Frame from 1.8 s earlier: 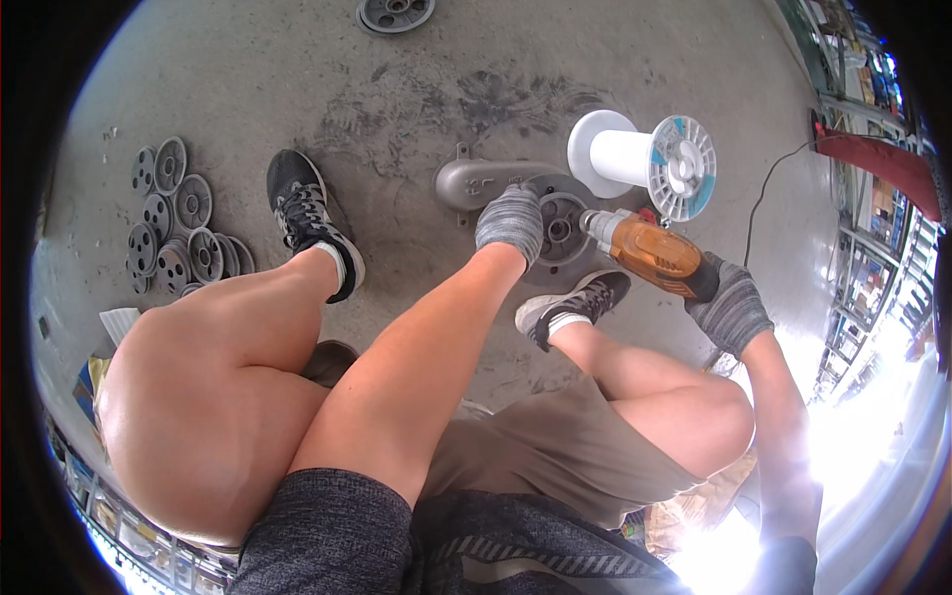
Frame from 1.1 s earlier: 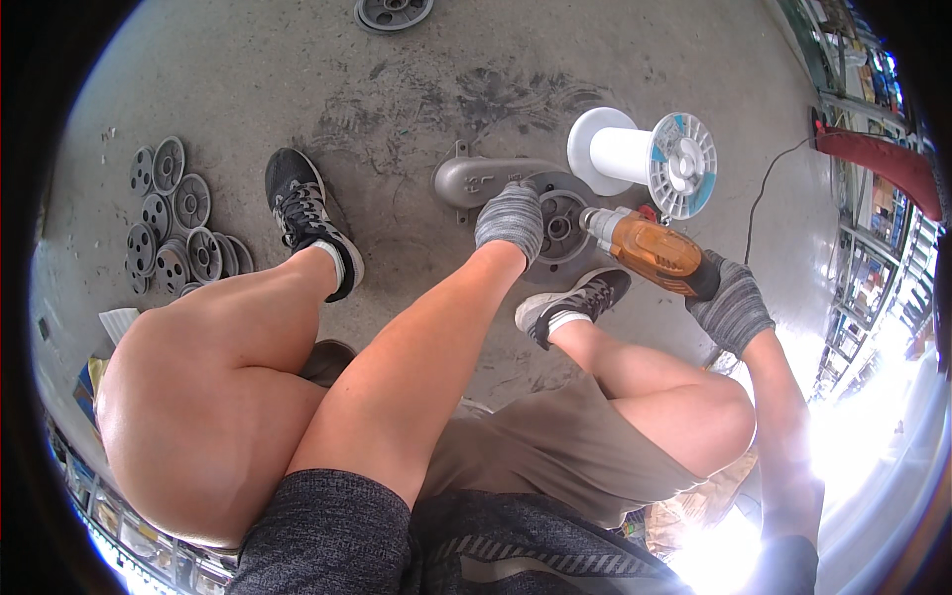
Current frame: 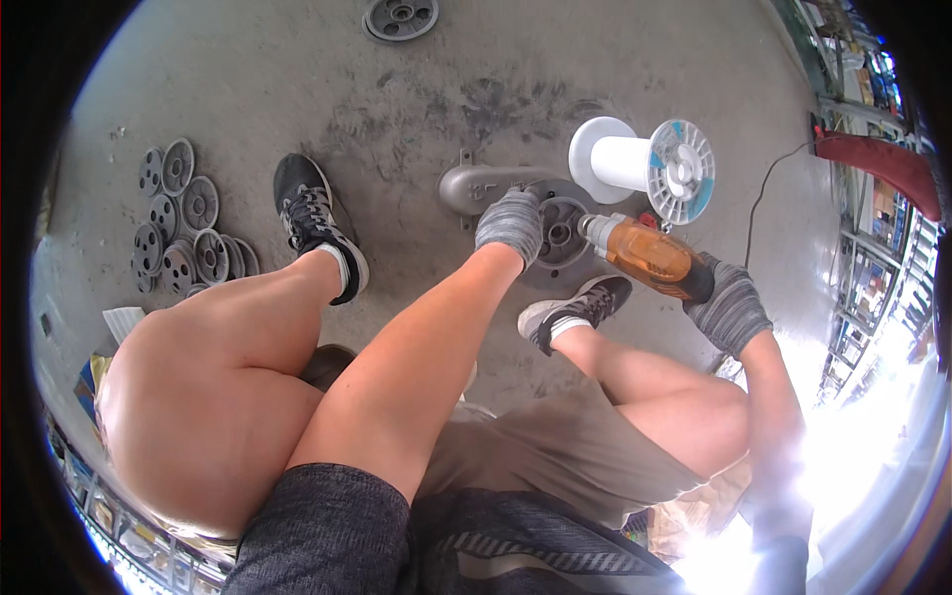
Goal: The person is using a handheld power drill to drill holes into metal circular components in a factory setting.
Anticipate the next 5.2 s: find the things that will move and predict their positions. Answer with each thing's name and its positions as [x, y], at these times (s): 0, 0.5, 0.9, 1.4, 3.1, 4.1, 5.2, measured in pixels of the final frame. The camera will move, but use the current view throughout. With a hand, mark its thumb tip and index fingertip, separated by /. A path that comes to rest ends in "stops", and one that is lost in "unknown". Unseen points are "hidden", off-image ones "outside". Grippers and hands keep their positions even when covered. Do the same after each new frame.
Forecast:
orange corded power drill: [649, 254] [660, 301] [625, 290] [622, 284] [619, 275] [669, 300] [660, 262]
gray metal wheel with holes: [558, 234] [548, 223] [438, 47] [440, 20] stops
gray metal wheel with holes: hidden hidden hidden hidden [153, 279] [530, 218] [551, 223]
left hand: [538, 211]/[533, 196] [520, 208]/[516, 196] [420, 90]/[399, 79] [170, 129]/[167, 124] [140, 242]/[141, 235] [512, 221]/[510, 190] [524, 225]/[523, 184]
right hand: [693, 292]/[692, 268] [705, 332]/[703, 311] [674, 320]/[671, 305] [672, 310]/[668, 294] [660, 298]/[659, 272] [701, 351]/[706, 318] [668, 310]/[669, 293]

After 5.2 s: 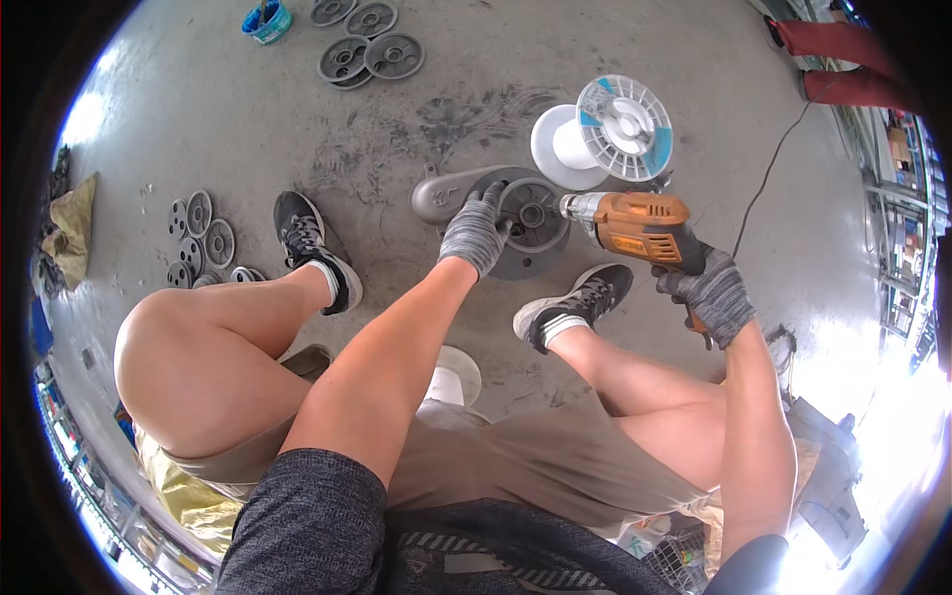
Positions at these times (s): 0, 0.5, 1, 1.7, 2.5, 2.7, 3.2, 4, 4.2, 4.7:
gray metal wheel with holes: [531, 216] [529, 227] [530, 228] [530, 226] [525, 238] [531, 242] [526, 233] stops
left hand: [503, 222]/[496, 183] [500, 207]/[506, 178] [502, 225]/[500, 190] [502, 230]/[485, 211] [499, 223]/[492, 197] [501, 232]/[498, 207] [495, 225]/[501, 193] [498, 230]/[510, 195] stops

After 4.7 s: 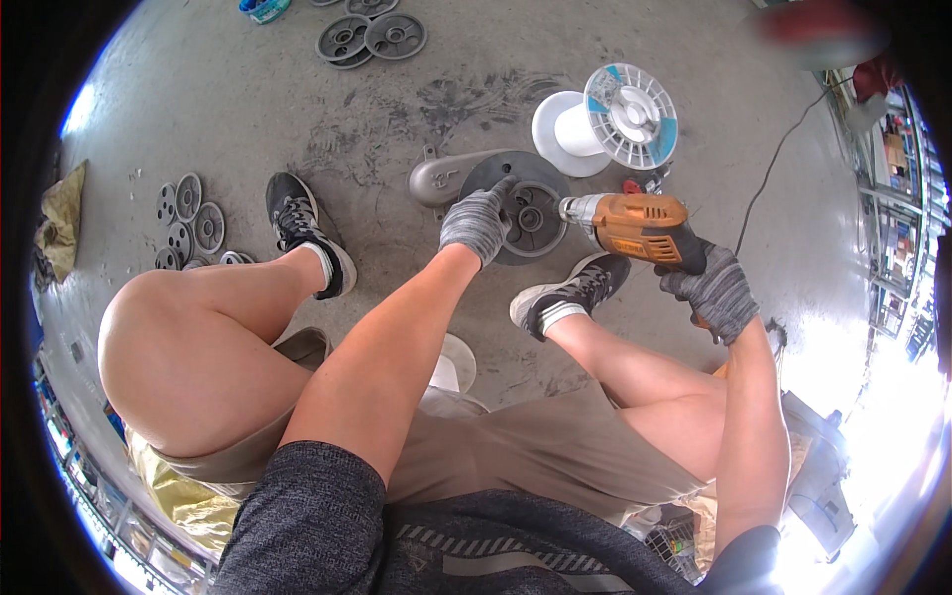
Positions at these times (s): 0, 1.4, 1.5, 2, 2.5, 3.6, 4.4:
orange corded power drill: [640, 228] [627, 240] [625, 240] [630, 238] stops
gray metal wheel with holes: [530, 219] [542, 227] [544, 230] [558, 238] stops
right hand: [663, 280]/[664, 260] [662, 283]/[663, 252] [664, 282]/[664, 251] [672, 277]/[673, 247] stops

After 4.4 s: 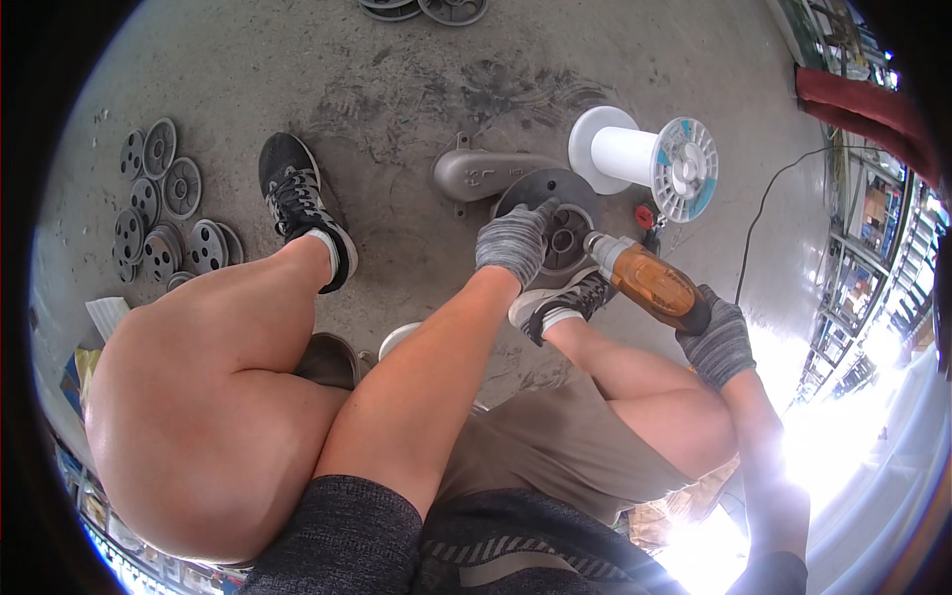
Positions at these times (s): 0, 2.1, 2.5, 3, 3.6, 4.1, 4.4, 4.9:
orange corded power drill: [652, 281] [641, 284] [639, 290] [623, 285] [683, 279] [631, 266] [631, 280] [619, 283]
gray metal wheel with holes: [561, 239] [458, 33] [440, 43] stops
gray metal wheel with holes: [207, 245] [207, 245] [207, 245] [207, 245] [207, 245] [207, 245] [211, 242] [119, 167]
left hand: [535, 232]/[550, 203] [408, 54]/[386, 43] [215, 13]/outside [248, 305]/[248, 304] [232, 336]/[228, 338] [216, 268]/[201, 266] [235, 259]/[211, 240] [96, 188]/[104, 171]
right hand: [680, 327]/[688, 297] [675, 318]/[674, 292] [684, 324]/[685, 303] [682, 328]/[681, 300] [681, 298]/[672, 265] [678, 302]/[670, 268] [678, 312]/[671, 280] [657, 322]/[660, 300]

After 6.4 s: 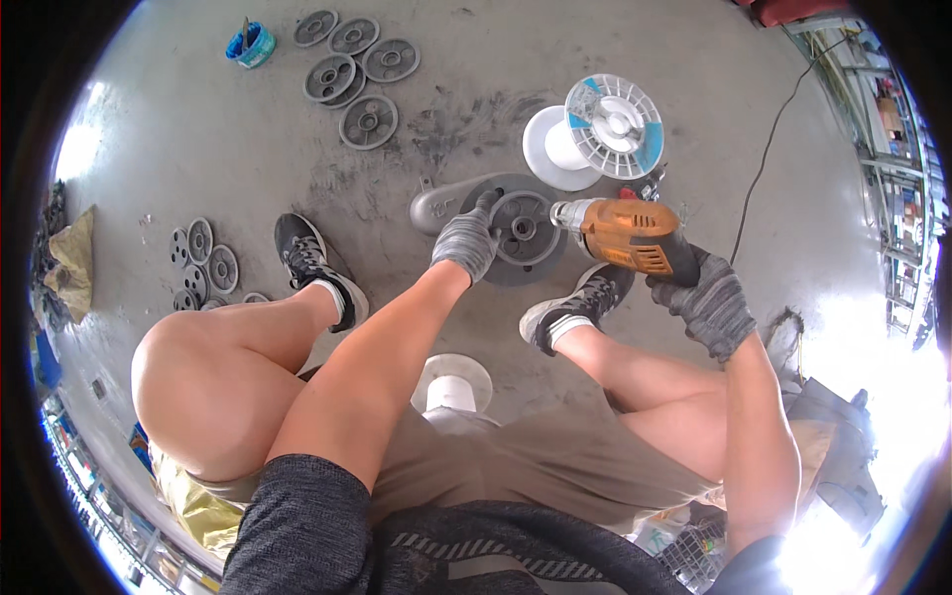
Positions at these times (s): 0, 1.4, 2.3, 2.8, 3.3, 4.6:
gray metal wheel with holes: [524, 228] [532, 232] [537, 235] [534, 235] [537, 234] [545, 239]
left hand: [497, 231]/[486, 194] [500, 235]/[507, 196] [507, 239]/[516, 203] [507, 239]/[516, 202] [508, 236]/[517, 203] [515, 241]/[522, 203]
right hand: [652, 288]/[657, 258] [650, 288]/[654, 259] [667, 274]/[664, 242] stops

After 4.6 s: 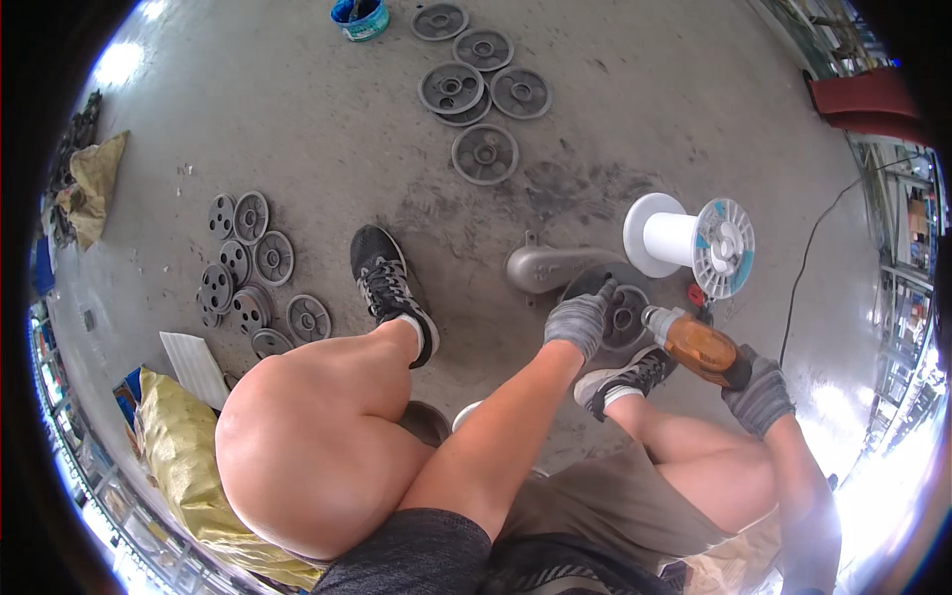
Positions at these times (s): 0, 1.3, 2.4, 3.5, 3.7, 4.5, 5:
orange corded power drill: [699, 347] [696, 343] hidden [695, 350] [723, 376] [724, 380] [811, 303]
gray metal wheel with holes: [622, 318] [617, 314] [615, 314] [611, 311] [609, 306] [528, 177] [528, 177]
left hand: [595, 313]/[608, 278] [593, 310]/[605, 280] [592, 308]/[604, 281] [588, 306]/[600, 274] [579, 297]/[585, 267] [705, 394]/[728, 325] [917, 233]/[896, 237]

